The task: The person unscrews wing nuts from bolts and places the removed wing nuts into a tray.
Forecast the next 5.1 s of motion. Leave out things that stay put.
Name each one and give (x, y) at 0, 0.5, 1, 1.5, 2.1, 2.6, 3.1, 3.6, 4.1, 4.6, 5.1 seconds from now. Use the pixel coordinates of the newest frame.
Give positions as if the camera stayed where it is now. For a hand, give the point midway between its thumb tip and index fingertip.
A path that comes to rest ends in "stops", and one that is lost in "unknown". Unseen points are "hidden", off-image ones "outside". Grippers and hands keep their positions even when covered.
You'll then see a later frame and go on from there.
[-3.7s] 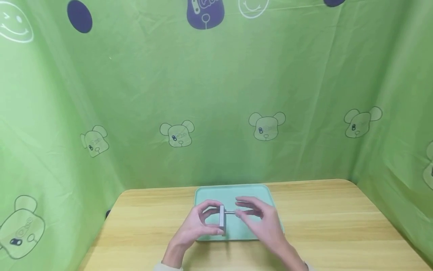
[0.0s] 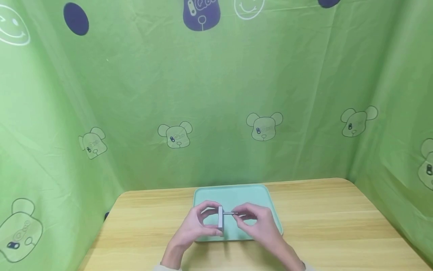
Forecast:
right hand: (243, 214) (243, 214) (243, 211) (247, 210) (246, 215) (245, 214) (243, 214) (242, 214) (246, 204) (245, 211) (245, 214)

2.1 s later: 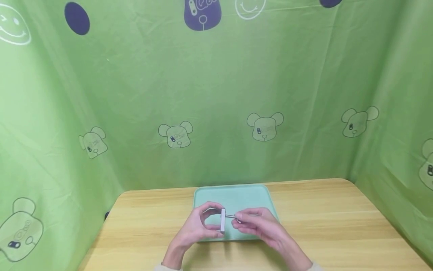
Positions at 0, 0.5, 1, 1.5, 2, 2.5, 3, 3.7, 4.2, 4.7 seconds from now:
small metal wing nut: (239, 218) (237, 215) (236, 214) (234, 214) (236, 213) (238, 216) (238, 218) (237, 215) (236, 214) (243, 209)
right hand: (247, 215) (246, 214) (244, 214) (242, 214) (247, 204) (246, 211) (246, 214) (243, 215) (244, 212) (250, 207)

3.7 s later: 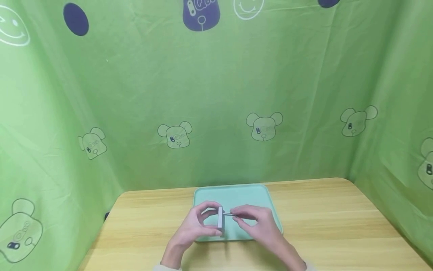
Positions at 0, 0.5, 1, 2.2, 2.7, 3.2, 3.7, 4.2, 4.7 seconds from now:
square metal plate with bolt: (221, 221) (219, 220) (221, 221) (237, 243) (242, 250) (240, 252) (234, 256) stops
small metal wing nut: (236, 215) (235, 214) (242, 209) (251, 213) (249, 212) (251, 213) (246, 213) (241, 212) hidden
left hand: (231, 219) (230, 217) (232, 217) (249, 241) (253, 247) (250, 249) (240, 253) (238, 255) (236, 255)
right hand: (243, 215) (243, 212) (250, 207) (259, 210) (257, 210) (258, 211) (255, 210) (249, 209) (243, 210)

